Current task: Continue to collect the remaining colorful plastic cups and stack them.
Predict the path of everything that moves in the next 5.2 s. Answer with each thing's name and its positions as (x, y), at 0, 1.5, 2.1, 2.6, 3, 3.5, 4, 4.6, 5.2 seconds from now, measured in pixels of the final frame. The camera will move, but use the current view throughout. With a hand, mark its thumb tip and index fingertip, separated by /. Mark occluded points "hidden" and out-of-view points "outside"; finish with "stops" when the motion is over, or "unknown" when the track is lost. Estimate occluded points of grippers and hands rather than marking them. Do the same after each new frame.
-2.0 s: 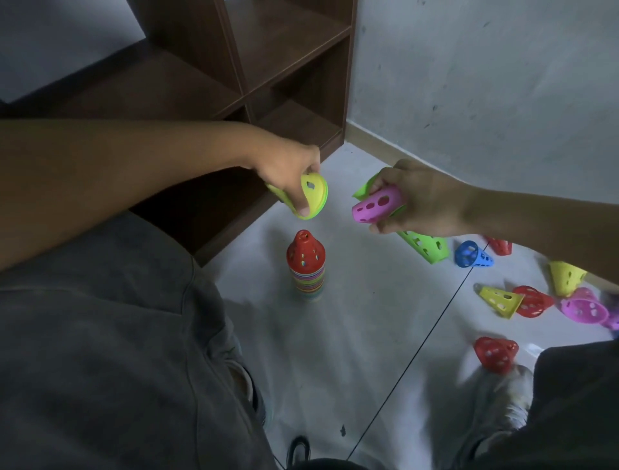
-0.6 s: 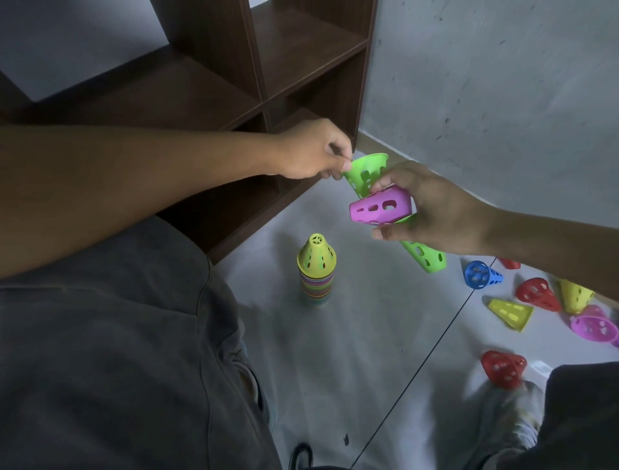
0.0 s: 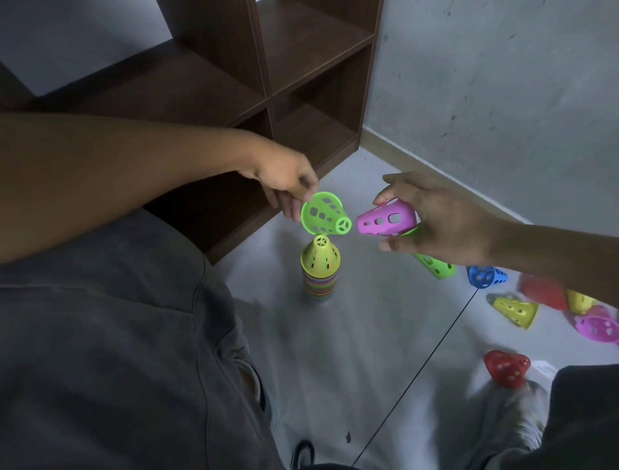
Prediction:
green perforated cup: (325, 215) (318, 260) (318, 260) hidden hidden hidden hidden hidden hidden
pink perforated cup: (388, 219) (374, 197) (312, 235) (321, 260) (321, 260) (321, 260) hidden hidden hidden
green perforated cup: (434, 262) (404, 249) (384, 239) (383, 204) (370, 204) (321, 241) (341, 266) hidden hidden
left hand: (311, 195)/(304, 205) (364, 210)/(357, 209) (315, 229)/(296, 222) (369, 222)/(365, 188) (355, 206)/(343, 192) (319, 240)/(304, 219) (443, 255)/(441, 230) outside outside
right hand: (382, 245)/(378, 203) (360, 226)/(365, 168) (363, 197)/(370, 220) (384, 160)/(369, 195) (387, 161)/(368, 200) (392, 181)/(384, 208) (552, 238)/(546, 248) outside outside

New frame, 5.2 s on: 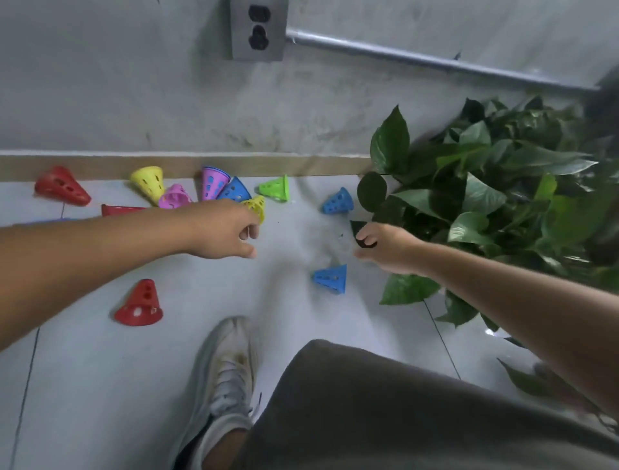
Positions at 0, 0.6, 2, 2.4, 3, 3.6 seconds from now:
blue perforated cup: (331, 278) (320, 274) (312, 198) (292, 199) (234, 190) (25, 42)
blue perforated cup: (338, 202) (338, 202) (328, 187) (304, 188) (237, 172) outside
blue perforated cup: (234, 192) (234, 192) hidden (240, 213) (174, 208) outside
yellow perforated cup: (254, 208) (254, 208) (268, 213) (260, 213) (199, 204) outside
green perforated cup: (275, 189) (275, 189) (281, 184) (268, 185) (205, 166) outside
left hand: (257, 253)/(253, 237) (249, 237)/(250, 208) (264, 222)/(293, 188) (261, 201)/(260, 185) (202, 189)/(194, 171) outside
right hand: (353, 253)/(357, 241) (322, 292)/(319, 257) (310, 199)/(316, 193) (288, 201)/(295, 195) (227, 192)/(234, 188) (21, 53)/(48, 42)

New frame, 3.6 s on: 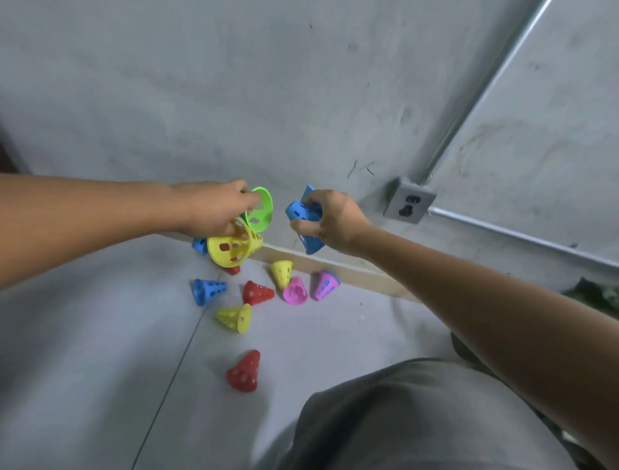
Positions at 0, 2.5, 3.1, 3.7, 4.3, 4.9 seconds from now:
blue perforated cup: (306, 225) outside outside outside outside outside
blue perforated cup: (311, 202) outside outside outside outside outside
blue perforated cup: (201, 245) outside outside outside outside outside
yellow perforated cup: (233, 245) outside outside outside outside outside
green perforated cup: (257, 210) outside outside stops
left hand: (243, 233)/(249, 211) outside outside outside outside outside
right hand: (294, 222)/(304, 216) outside outside outside outside outside

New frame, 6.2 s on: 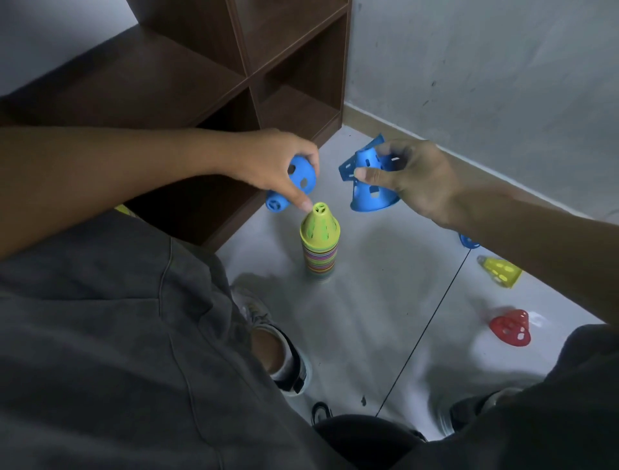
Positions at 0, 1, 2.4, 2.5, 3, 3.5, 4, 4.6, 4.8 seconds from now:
blue perforated cup: (372, 185) (319, 224) hidden hidden hidden hidden hidden hidden hidden
blue perforated cup: (359, 160) (352, 181) (348, 164) (347, 162) (317, 210) (320, 229) stops
blue perforated cup: (294, 182) (300, 170) (318, 226) (318, 226) (318, 226) hidden hidden hidden hidden
left hand: (314, 211)/(313, 179) (301, 188)/(317, 142) (343, 163)/(347, 138) (343, 154)/(345, 136) (324, 200)/(325, 186) (342, 197)/(339, 181) (393, 184)/(392, 169) (511, 241)/(503, 227) (522, 253)/(513, 244)
right hand: (358, 167)/(366, 160) (338, 194)/(348, 177) (367, 161)/(361, 136) (365, 158)/(362, 136) (370, 182)/(369, 173) (374, 195)/(365, 192) (430, 198)/(420, 195) (577, 261)/(573, 255) (586, 289)/(588, 279)

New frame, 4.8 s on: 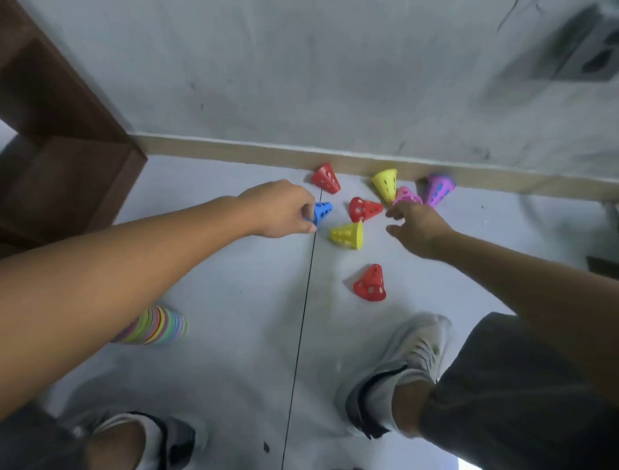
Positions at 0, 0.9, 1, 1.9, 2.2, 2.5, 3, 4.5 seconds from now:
yellow perforated cup: (348, 235) (348, 235) (354, 238) (341, 249) (326, 242) (290, 224) (150, 240) outside
red perforated cup: (365, 209) (365, 209) (365, 209) (344, 223) (328, 214) (293, 191) (165, 189) outside
yellow perforated cup: (386, 184) (386, 184) (386, 184) (377, 191) (369, 184) (344, 166) (235, 165) outside
pink perforated cup: (406, 198) (406, 198) (406, 198) (389, 203) (380, 195) (356, 182) (241, 194) outside
left hand: (314, 228)/(307, 221) (355, 252)/(377, 209) (353, 254)/(373, 217) (353, 245)/(338, 242) (338, 237)/(327, 236) (301, 218)/(290, 216) (150, 228)/(135, 231) outside
right hand: (390, 228)/(392, 216) (391, 222)/(383, 170) (392, 222)/(382, 170) (378, 208)/(379, 188) (368, 199)/(372, 183) (339, 186)/(347, 167) (232, 182)/(242, 164) (20, 359)/outside

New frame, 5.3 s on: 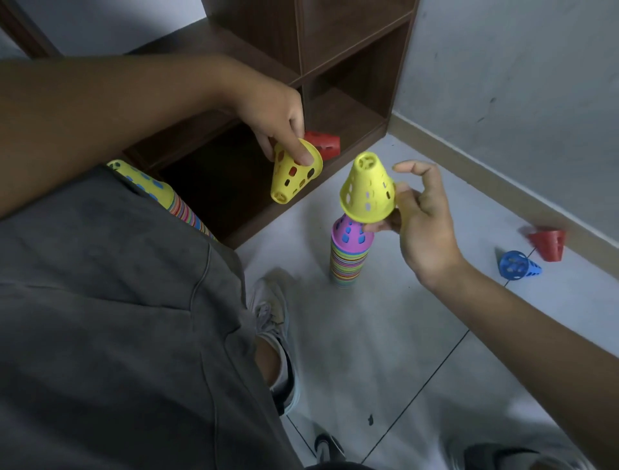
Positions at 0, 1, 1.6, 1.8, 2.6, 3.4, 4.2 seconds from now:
yellow perforated cup: (294, 171) (356, 180) (382, 175) (378, 187) (360, 228) hidden hidden
red perforated cup: (323, 145) (380, 150) (385, 137) (371, 136) (385, 158) (352, 230) (352, 230)
yellow perforated cup: (368, 188) (355, 229) (355, 229) (355, 229) hidden hidden hidden
left hand: (313, 158)/(298, 165) (366, 162)/(355, 177) (387, 155)/(379, 172) (378, 154)/(371, 164) (365, 206)/(383, 189) (371, 199)/(382, 179) (580, 305)/(585, 287)
right hand: (403, 186)/(397, 173) (393, 185)/(403, 173) (366, 197)/(396, 148) (368, 203)/(387, 165) (393, 173)/(396, 160) (376, 221)/(384, 195) outside

